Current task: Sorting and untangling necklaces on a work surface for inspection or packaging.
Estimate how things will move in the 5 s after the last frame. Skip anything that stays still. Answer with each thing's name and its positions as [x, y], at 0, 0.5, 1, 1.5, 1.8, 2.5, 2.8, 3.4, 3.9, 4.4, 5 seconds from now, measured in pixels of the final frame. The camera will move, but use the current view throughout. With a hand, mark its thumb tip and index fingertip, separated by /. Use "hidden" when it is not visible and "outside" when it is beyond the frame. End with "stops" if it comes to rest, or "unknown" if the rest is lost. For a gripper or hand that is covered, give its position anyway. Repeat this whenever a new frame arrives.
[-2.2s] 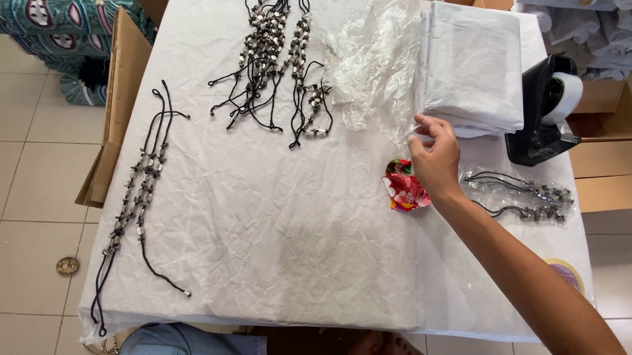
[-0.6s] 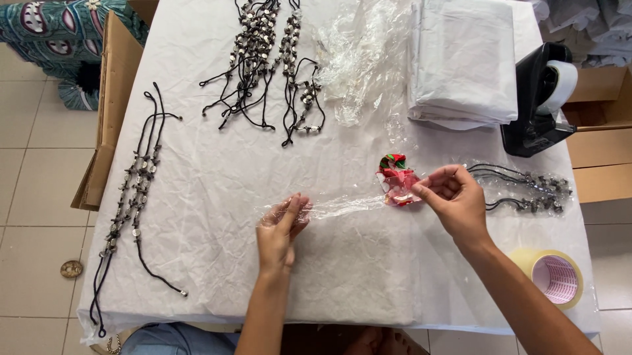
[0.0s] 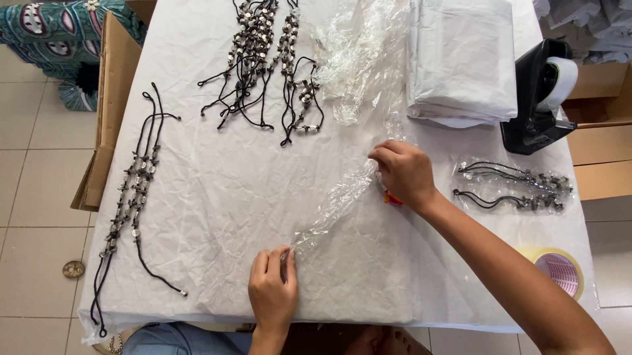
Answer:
narrow clear plastic sleeve: [334, 205] [332, 205] [328, 208] [309, 206] [302, 203] [330, 196] [328, 200] stops
red floral cloth: [391, 192] [391, 192] [404, 179] [298, 250] [302, 234] [323, 214] [327, 191] [325, 244] [319, 178] [318, 221] [323, 183]
left hand: [291, 254]/[287, 249] [285, 273]/[302, 250] [320, 277]/[316, 247] [329, 285]/[319, 263] [328, 282]/[322, 255] [331, 281]/[332, 254] stops
right hand: [382, 160]/[372, 156] [373, 152]/[367, 157] [396, 191]/[389, 180] [315, 259]/[302, 256] [322, 240]/[315, 235] [324, 224]/[329, 228] [327, 196]/[331, 200] [327, 249]/[323, 248] [317, 186]/[326, 191] [323, 229]/[323, 227] [323, 191]/[327, 192]

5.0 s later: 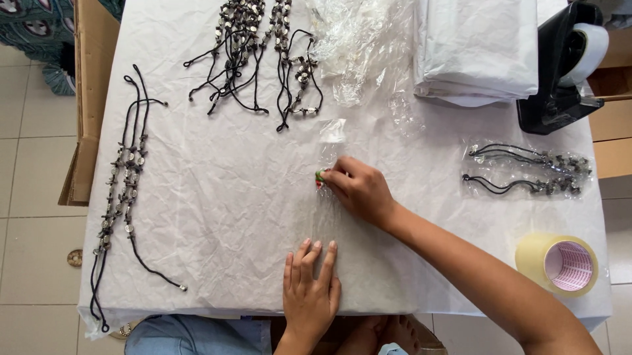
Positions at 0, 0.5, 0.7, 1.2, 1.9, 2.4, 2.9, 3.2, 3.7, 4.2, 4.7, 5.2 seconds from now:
narrow clear plastic sleeve: [328, 191] [328, 194] [329, 196] [330, 200] [329, 201] [332, 199] [333, 198] [332, 202] [339, 206] [329, 209] [335, 207] [328, 212]
red floral cloth: [321, 178] [321, 150] [321, 150] [325, 158] [332, 152] [335, 144] [337, 134] [343, 118] [320, 244] [324, 176] [314, 260] [320, 182]
left hand: [333, 274]/[335, 245] [333, 273]/[334, 245] [335, 261]/[334, 237] [345, 256]/[332, 237] [329, 260]/[327, 268] [318, 280]/[331, 278] [323, 285]/[330, 287] [336, 287]/[336, 273] [344, 289]/[331, 260] [344, 296]/[332, 267] [344, 298]/[335, 275] [343, 295]/[335, 269]
right hand: [323, 179]/[328, 180] [323, 147]/[327, 150] [322, 147]/[329, 149] [328, 157]/[334, 160] [336, 148]/[340, 150] [338, 140]/[344, 143] [343, 127]/[348, 135] [347, 118]/[350, 117] [329, 246]/[323, 247] [328, 177]/[332, 177] [321, 262]/[317, 263] [326, 185]/[327, 183]

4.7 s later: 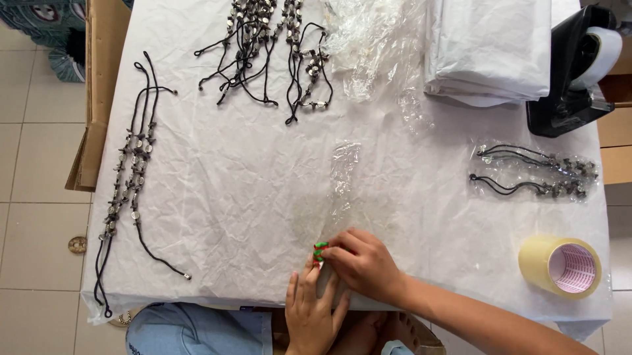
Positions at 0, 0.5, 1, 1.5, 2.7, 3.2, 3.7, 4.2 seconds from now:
red floral cloth: [320, 252] [328, 175] [344, 132] [350, 153] [352, 115] [408, 135] [392, 191] [318, 244]
left hand: [348, 291]/[339, 268] [348, 289]/[340, 262] [347, 288]/[339, 262] [348, 289]/[340, 261] [342, 279]/[340, 260] [336, 263]/[334, 261] [326, 244]/[328, 249] [324, 266]/[322, 274]
right hand: [327, 255]/[323, 256] [334, 178]/[335, 176] [350, 132]/[354, 133] [353, 163]/[355, 158] [355, 114]/[362, 118] [412, 125]/[413, 119] [400, 200]/[398, 198] [333, 240]/[331, 241]

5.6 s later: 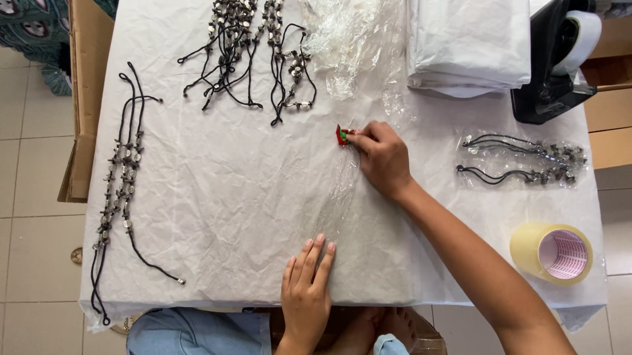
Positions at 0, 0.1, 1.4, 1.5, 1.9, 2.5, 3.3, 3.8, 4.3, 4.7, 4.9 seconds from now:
narrow clear plastic sleeve: [337, 196] [338, 195] [348, 189] [348, 190] [339, 196] [348, 191] [342, 190] [347, 187] [350, 177] [343, 189] [345, 183]
red floral cloth: [344, 136] [347, 128] [318, 234] [322, 216] [345, 151] [331, 212] [360, 122] [359, 148] [329, 192] [359, 128] [358, 112]
left hand: [317, 275]/[332, 245] [318, 276]/[332, 246] [355, 289]/[335, 249] stops
right hand: [350, 140]/[351, 138] [359, 130]/[354, 131] [325, 239]/[319, 238] [327, 223]/[325, 219] [351, 154]/[351, 154] [335, 215]/[334, 211] [360, 118]/[367, 125] [365, 156]/[357, 153] [333, 204]/[330, 199] [352, 136]/[354, 134] [356, 120]/[356, 119]

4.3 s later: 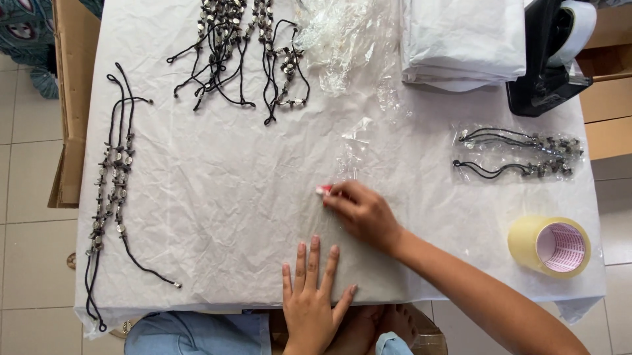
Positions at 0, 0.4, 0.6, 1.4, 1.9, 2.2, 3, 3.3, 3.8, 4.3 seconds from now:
narrow clear plastic sleeve: [347, 176] [340, 186] [342, 180] [341, 181] [335, 188] [337, 188] [341, 191] [340, 196] [322, 203] [322, 203]
red floral cloth: [325, 191] [354, 126] [353, 109] [313, 234] [336, 157] [342, 130] [396, 113] [424, 128] [426, 122] [426, 122]
left hand: [355, 286]/[336, 247] [355, 286]/[335, 247] [355, 286]/[335, 248] [355, 285]/[337, 252] [356, 286]/[338, 248] [355, 286]/[338, 249] [332, 270]/[325, 247] [324, 269]/[319, 249] [289, 262]/[287, 248] [139, 248]/[117, 258]
right hand: [330, 204]/[326, 198] [348, 134]/[349, 132] [351, 118]/[350, 116] [327, 240]/[312, 238] [342, 156]/[336, 150] [349, 127]/[345, 122] [403, 106]/[398, 100] [425, 119]/[420, 115] [449, 135]/[450, 101] [449, 147]/[446, 122]

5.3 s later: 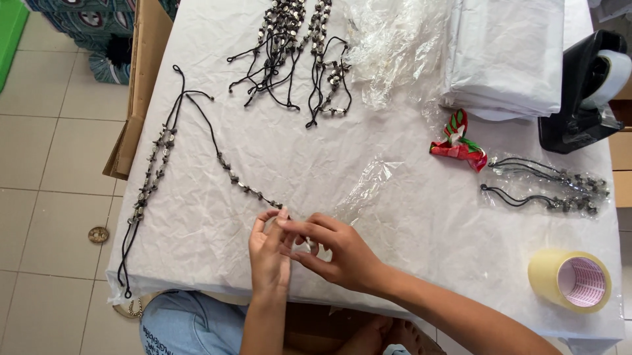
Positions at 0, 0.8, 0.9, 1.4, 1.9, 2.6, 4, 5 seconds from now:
black cord beaded necklace: [240, 184] [287, 183] [308, 183] [364, 178] [375, 179] [365, 175] [362, 173] [360, 172]
left hand: [282, 214]/[275, 214] [281, 177]/[292, 169] [276, 170]/[287, 162] [302, 109]/[329, 113] [357, 124]/[368, 116] [346, 114]/[360, 111] [356, 118]/[352, 113] [352, 115]/[353, 113]
right hand: [298, 251]/[285, 226] [387, 208]/[370, 213] [406, 201]/[388, 207] [470, 167]/[448, 173] [422, 146]/[412, 133] [382, 117]/[373, 116] [357, 115]/[356, 106] [356, 117]/[357, 111]

